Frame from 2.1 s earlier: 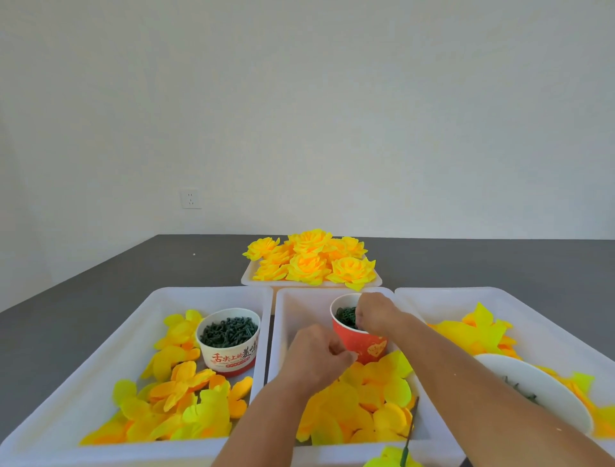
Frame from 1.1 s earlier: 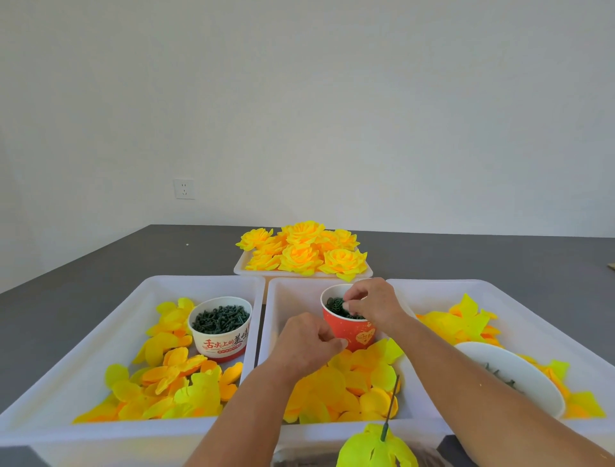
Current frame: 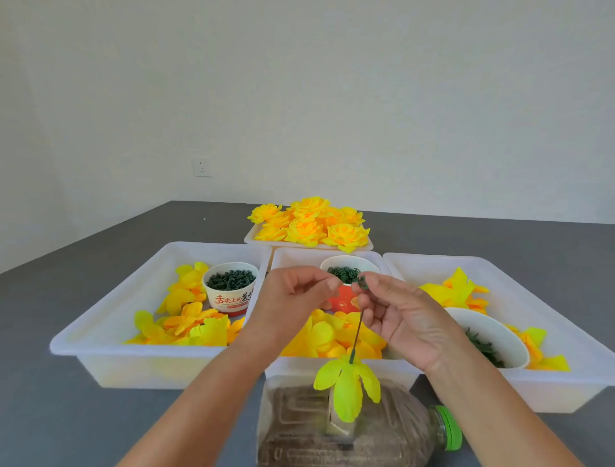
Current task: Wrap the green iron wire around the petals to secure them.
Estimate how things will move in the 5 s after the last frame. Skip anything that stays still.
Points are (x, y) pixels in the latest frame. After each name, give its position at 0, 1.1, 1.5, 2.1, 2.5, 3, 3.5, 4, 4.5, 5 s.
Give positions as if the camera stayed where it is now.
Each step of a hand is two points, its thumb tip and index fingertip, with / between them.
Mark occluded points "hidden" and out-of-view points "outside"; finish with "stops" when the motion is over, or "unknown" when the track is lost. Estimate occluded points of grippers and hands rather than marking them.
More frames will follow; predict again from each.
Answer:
small green plastic ring: (362, 282) (371, 304) (358, 314) (360, 318) (356, 323) (354, 341) (352, 356) (353, 359) (352, 361) (350, 367)
left hand: (335, 282)/(341, 286) (370, 338)/(365, 332) (373, 339)/(366, 331) (363, 326)/(366, 307) (352, 332)/(362, 312) (346, 340)/(360, 334) (348, 356)/(358, 349) (347, 354)/(354, 357) (347, 356)/(353, 364) (341, 350)/(351, 350)
right hand: (365, 281)/(355, 281) (379, 315)/(373, 294) (358, 323)/(358, 298) (355, 326)/(361, 306) (350, 335)/(356, 309) (354, 349)/(349, 336) (353, 366)/(344, 355) (345, 366)/(349, 358) (344, 363)/(345, 356) (363, 352)/(359, 352)

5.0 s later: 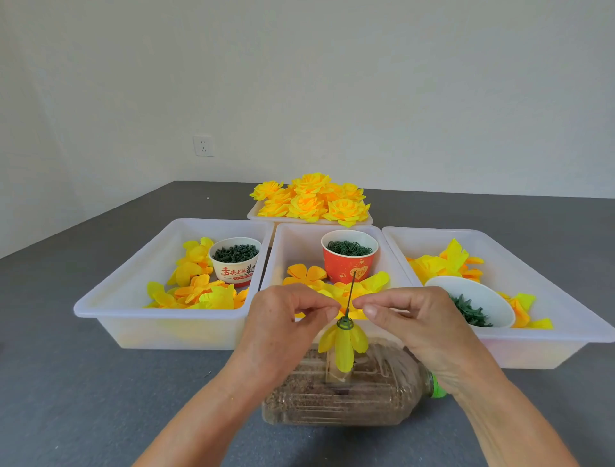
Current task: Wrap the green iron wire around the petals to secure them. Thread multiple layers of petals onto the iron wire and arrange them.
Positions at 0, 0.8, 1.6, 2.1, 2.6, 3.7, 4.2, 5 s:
left hand: (337, 308)/(346, 308) (341, 322)/(343, 326) (346, 317)/(350, 321) (344, 317)/(345, 322) (356, 319)/(348, 322) (327, 282)/(331, 288) (319, 292)/(318, 294) (322, 269)/(319, 262)
right hand: (357, 310)/(353, 309) (337, 323)/(342, 327) (341, 324)/(346, 323) (340, 322)/(344, 325) (346, 321)/(346, 318) (346, 299)/(340, 284) (325, 305)/(319, 303) (335, 264)/(334, 255)

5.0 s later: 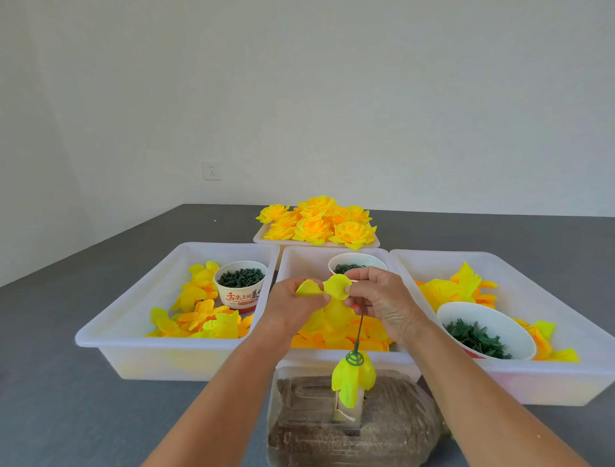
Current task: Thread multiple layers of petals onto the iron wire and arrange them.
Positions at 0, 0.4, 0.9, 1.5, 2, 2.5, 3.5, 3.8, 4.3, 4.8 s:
yellow four-lobed petal layer: (329, 292) (328, 292) (337, 279) (362, 255) (365, 265) (359, 290) (363, 304) (363, 307) (360, 321) (360, 340)
left hand: (329, 295)/(325, 288) (329, 293)/(326, 287) (326, 269)/(327, 270) (337, 253)/(336, 248) (355, 262)/(351, 255) (352, 282)/(355, 274) (360, 303)/(358, 290) (362, 307)/(361, 289) (357, 308)/(357, 299) (352, 330)/(352, 319)
right hand: (342, 290)/(341, 280) (332, 293)/(330, 281) (341, 285)/(336, 271) (366, 253)/(361, 242) (374, 271)/(361, 253) (356, 293)/(343, 276) (359, 303)/(344, 286) (360, 305)/(343, 284) (357, 316)/(347, 304) (354, 326)/(342, 305)

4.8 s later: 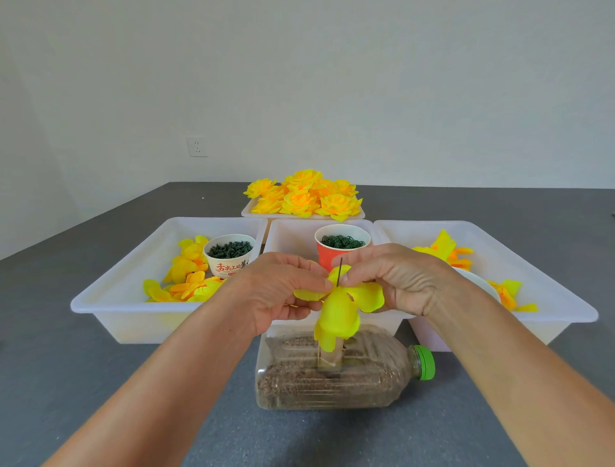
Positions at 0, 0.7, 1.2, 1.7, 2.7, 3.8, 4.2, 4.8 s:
yellow four-lobed petal layer: (339, 296) (337, 301) (336, 306) (336, 305) (334, 316) (334, 326) stops
left hand: (332, 287)/(332, 277) (331, 295)/(328, 286) (332, 299)/(329, 287) (333, 294)/(329, 286) (328, 308)/(329, 295) (337, 307)/(338, 302) (342, 306)/(339, 307) (342, 308)/(337, 310)
right hand: (334, 284)/(323, 266) (336, 294)/(327, 280) (334, 302)/(326, 284) (336, 301)/(326, 283) (334, 310)/(326, 287) (334, 311)/(336, 302) (336, 314)/(340, 304) (342, 282)/(342, 277)

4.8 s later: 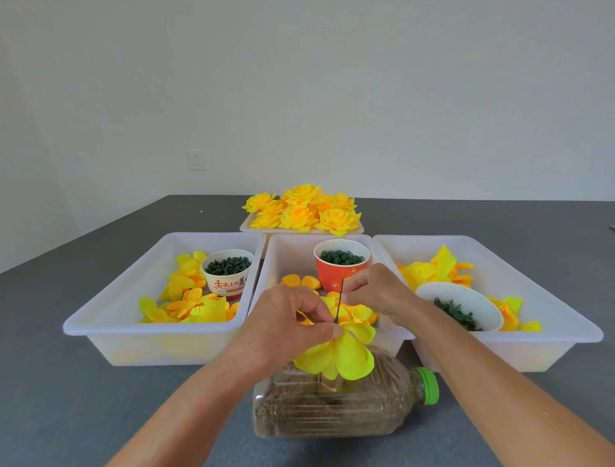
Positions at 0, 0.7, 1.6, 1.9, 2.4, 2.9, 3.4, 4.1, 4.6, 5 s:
yellow four-lobed petal layer: (336, 346) (328, 335) (332, 340) (331, 359) stops
yellow four-lobed petal layer: hidden hidden (341, 275) (340, 258) (334, 261) (339, 260) (338, 265) (342, 269) (341, 271) (340, 274)
left hand: (343, 330)/(338, 333) (342, 328)/(335, 332) (341, 328)/(334, 332) (328, 322)/(335, 312) (331, 263)/(318, 247) (332, 260)/(329, 258) (330, 265)/(319, 271) (326, 269)/(324, 265) (329, 273)/(328, 264) (327, 278)/(327, 269)
right hand: (342, 301)/(341, 295) (332, 293)/(330, 294) (344, 261)/(352, 268) (342, 263)/(340, 251) (332, 262)/(340, 253) (343, 266)/(343, 254) (338, 262)/(337, 264) (340, 271)/(339, 266) (344, 275)/(339, 262) (342, 283)/(337, 276)

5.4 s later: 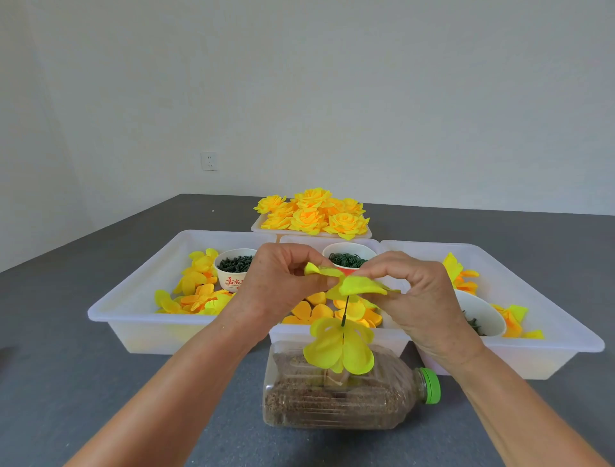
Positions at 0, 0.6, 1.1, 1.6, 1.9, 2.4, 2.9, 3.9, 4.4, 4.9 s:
yellow four-lobed petal layer: (350, 283) (349, 304) (346, 321) (345, 330) (343, 332) (342, 336) (341, 340) (345, 343) stops
left hand: (339, 281)/(341, 275) (336, 294)/(344, 285) (329, 308)/(337, 304) (330, 318)/(339, 313) (330, 321)/(339, 317) (328, 321)/(338, 323) (328, 329)/(336, 331) (352, 319)/(349, 318) (349, 327)/(344, 328) (356, 323)/(352, 323)
right hand: (347, 292)/(349, 278) (354, 299)/(351, 294) (349, 306)/(348, 309) (348, 314)/(348, 317) (352, 312)/(351, 315) (353, 319)/(349, 324) (352, 331)/(344, 331) (341, 329)/(342, 322) (343, 331)/(343, 327) (344, 330)/(350, 323)

